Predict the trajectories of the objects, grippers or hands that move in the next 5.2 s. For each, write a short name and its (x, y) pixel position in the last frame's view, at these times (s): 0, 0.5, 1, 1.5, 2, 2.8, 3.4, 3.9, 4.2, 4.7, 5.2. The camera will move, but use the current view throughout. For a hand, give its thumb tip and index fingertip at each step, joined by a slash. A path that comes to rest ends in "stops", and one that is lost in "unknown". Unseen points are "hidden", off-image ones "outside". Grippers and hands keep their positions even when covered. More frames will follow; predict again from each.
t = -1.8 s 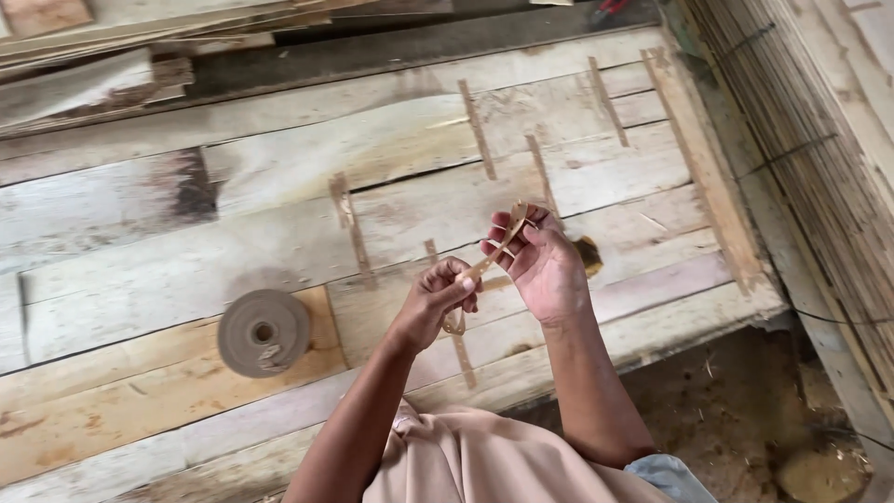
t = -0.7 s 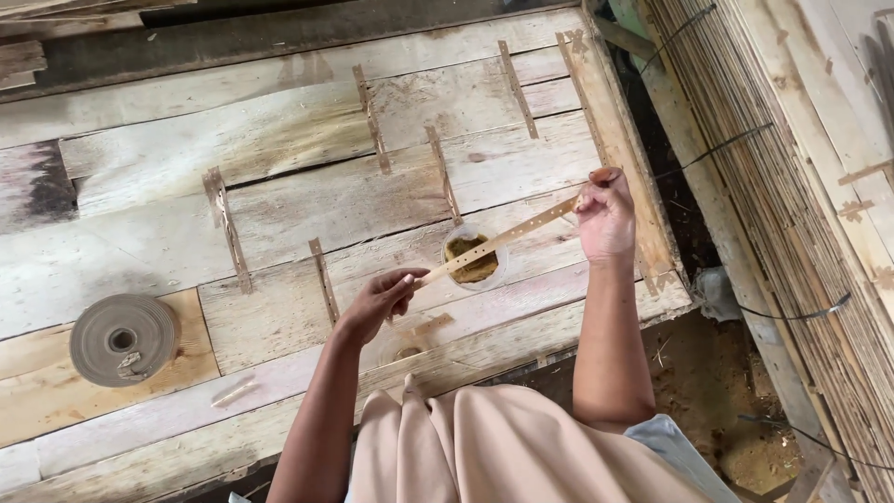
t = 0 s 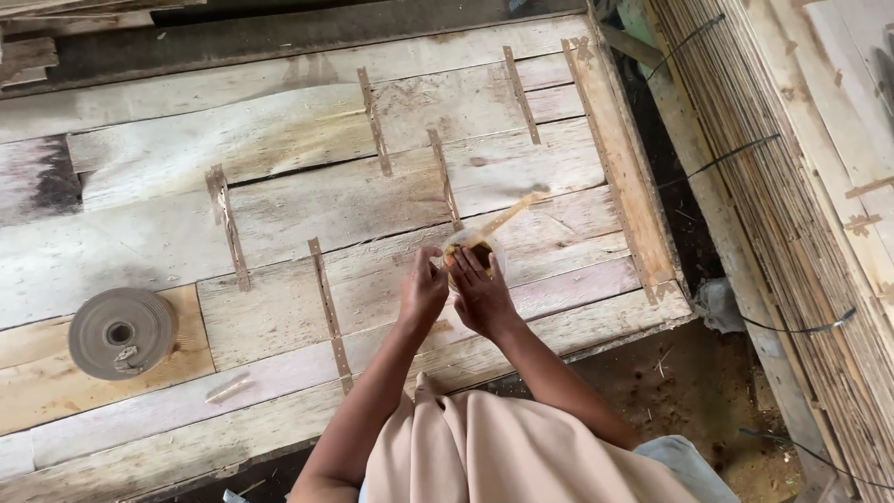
brown perforated paper tape strip: (497, 222) (426, 265) (394, 311) (212, 341) (205, 351) (439, 262) (470, 243) (257, 291) (199, 340) (65, 331) (200, 399)
left hand: (446, 271)/(442, 256) (394, 289)/(393, 277) (399, 350)/(405, 339) (125, 279)/(151, 260) (176, 276)/(223, 263) (412, 283)/(416, 296) (435, 273)/(437, 287) (226, 313)/(256, 287) (222, 359)/(239, 328) (197, 322)/(191, 298) (235, 404)/(246, 395)
right hand: (460, 295)/(448, 257) (467, 285)/(467, 239) (366, 261)/(363, 221) (229, 371)/(236, 342) (278, 294)/(288, 293) (553, 212)/(553, 193) (453, 306)/(439, 265) (426, 245)/(425, 220) (139, 303)/(152, 244) (85, 348)/(97, 314) (57, 371)/(63, 343)

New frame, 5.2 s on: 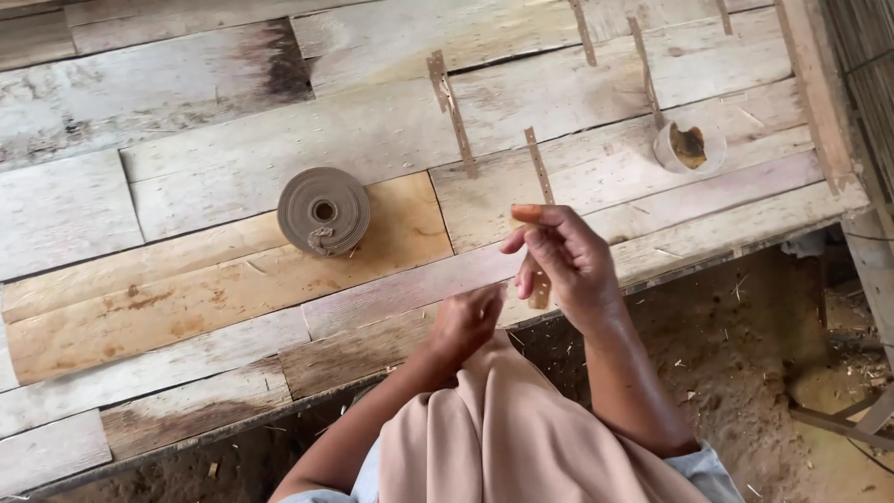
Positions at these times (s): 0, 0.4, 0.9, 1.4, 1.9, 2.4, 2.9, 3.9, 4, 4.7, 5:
brown perforated paper tape strip: (539, 279) (479, 253) (462, 243) (458, 239) (458, 239) (463, 243) (467, 251) (473, 266) (474, 266) (477, 278) (477, 281)
left hand: (502, 299)/(505, 293) (456, 191)/(463, 186) (438, 167)/(438, 160) (435, 157)/(434, 159) (428, 160)/(416, 141) (445, 174)/(444, 156) (451, 181)/(443, 156) (468, 229)/(463, 199) (472, 235)/(464, 196) (474, 248)/(468, 212) (476, 259)/(465, 214)
right hand: (531, 232)/(515, 212) (495, 298)/(485, 269) (482, 311)/(478, 305) (481, 323)/(474, 324) (483, 313)/(478, 317) (479, 306)/(478, 310) stops

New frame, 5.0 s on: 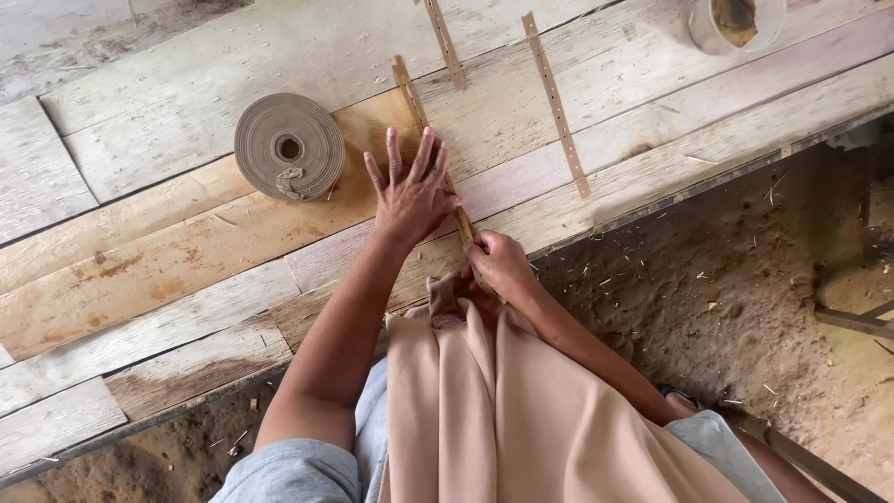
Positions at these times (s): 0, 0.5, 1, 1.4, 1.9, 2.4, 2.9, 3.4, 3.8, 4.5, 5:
brown perforated paper tape strip: (462, 224) (460, 228) (535, 143) (486, 109) (463, 19) outside (468, 110) (478, 192) (542, 185) outside (778, 132)
clear plastic cup with yellow sponge: (736, 20) (736, 20) (736, 20) (736, 20) (736, 20) (736, 20) (736, 20) (736, 20) (736, 20) (710, 58) (640, 91)
left hand: (460, 198)/(445, 145) (459, 201)/(447, 148) (456, 198)/(441, 141) (452, 200)/(431, 156) (450, 200)/(442, 165) (447, 203)/(437, 165) (453, 221)/(425, 156) (449, 208)/(459, 150) (516, 173)/(535, 156) (707, 80)/(669, 61) (669, 60)/(674, 24)
right hand: (466, 250)/(468, 258) (456, 256)/(460, 258) (500, 174)/(520, 157) (424, 146)/(466, 105) (393, 70)/(441, 20) (371, 57)/outside (443, 182)/(466, 120) (478, 216)/(479, 178) (559, 205)/(553, 201) outside (771, 93)/(763, 99)

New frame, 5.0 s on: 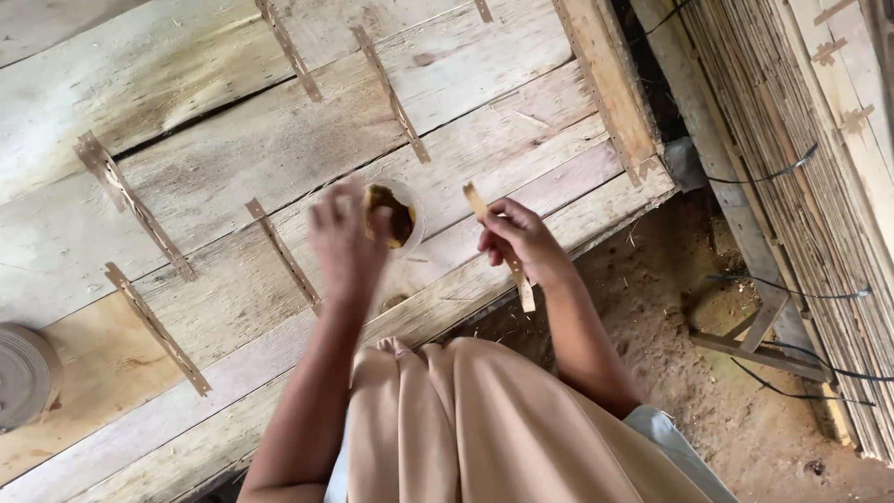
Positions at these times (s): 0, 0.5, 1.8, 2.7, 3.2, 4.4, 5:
brown perforated paper tape strip: (503, 249) (511, 274) (503, 248) (409, 257) (395, 266) (623, 362) (520, 281)
clear plastic cup with yellow sponge: (387, 218) (375, 238) stops
left hand: (377, 204)/(365, 177) (469, 248)/(476, 214) (501, 230)/(501, 229) (364, 227)/(362, 227) (351, 213)/(355, 221) (477, 261)/(475, 220) (475, 283)/(485, 245)
right hand: (486, 216)/(485, 219) (477, 224)/(479, 231) (502, 238)/(495, 233) (383, 238)/(383, 185) (376, 244)/(349, 178) (633, 309)/(624, 324) (489, 268)/(495, 270)

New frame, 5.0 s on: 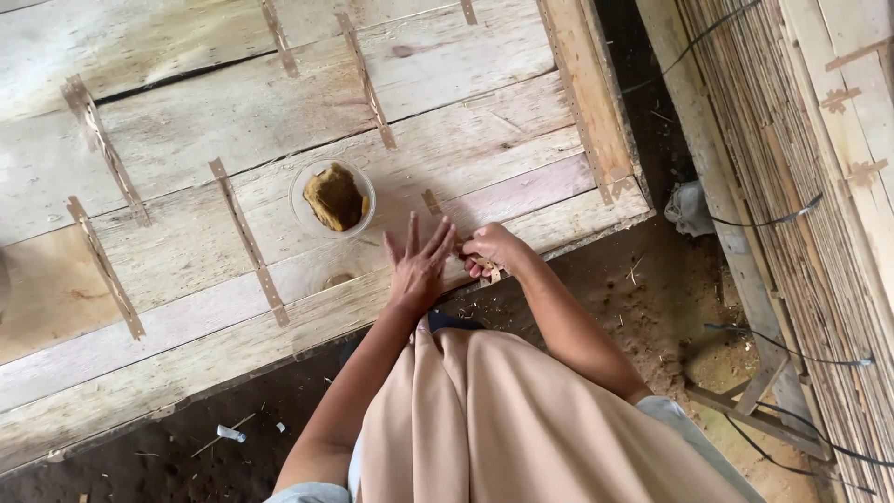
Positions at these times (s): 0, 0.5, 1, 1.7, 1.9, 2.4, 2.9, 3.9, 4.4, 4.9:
brown perforated paper tape strip: (489, 268) (488, 271) (486, 273) (501, 260) (501, 257) (493, 255) (382, 156) (355, 175) (238, 256) (332, 245)
left hand: (442, 262)/(456, 224) (456, 268)/(465, 238) (452, 269)/(460, 241) (481, 186)/(483, 153) (477, 181)/(475, 145) (468, 164)/(464, 128) (381, 205)/(389, 208) (328, 224)/(338, 241) (224, 253)/(238, 272) (269, 228)/(261, 266)
right hand: (459, 249)/(467, 254) (468, 256)/(469, 262) (481, 262)/(486, 273) (482, 232)/(481, 240) (482, 232)/(481, 239) (481, 228)/(475, 230) (399, 106)/(389, 80) (362, 249)/(322, 207) (349, 179)/(320, 154) (357, 237)/(363, 239)

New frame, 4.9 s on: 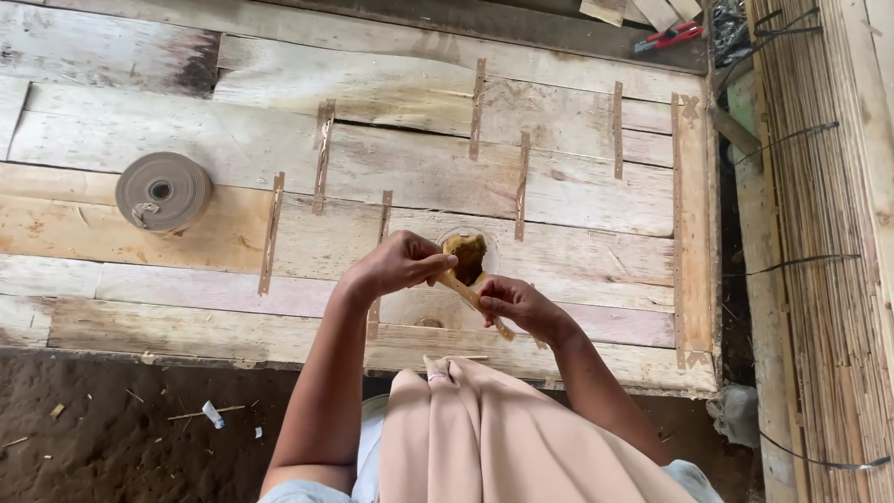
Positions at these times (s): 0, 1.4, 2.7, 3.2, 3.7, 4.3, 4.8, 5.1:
brown perforated paper tape strip: (471, 296) (483, 228) (336, 212) (286, 282) (307, 292) (211, 277) (94, 261) (110, 258)
clear plastic cup with yellow sponge: (465, 256) (465, 256) (465, 256) (465, 256) (466, 258) (286, 230) (323, 237) (323, 237)
left hand: (451, 264)/(432, 287) (483, 307)/(489, 272) (345, 212)/(359, 204) (273, 275)/(290, 265) (313, 292)/(328, 294) (207, 267)/(229, 259) (77, 239)/(100, 224) (86, 230)/(118, 224)
right hand: (481, 301)/(481, 305) (504, 252)/(496, 255) (442, 288)/(448, 220) (308, 282)/(308, 268) (448, 277)/(463, 261) (286, 275)/(276, 245) (93, 263)/(119, 263) (116, 286)/(132, 291)

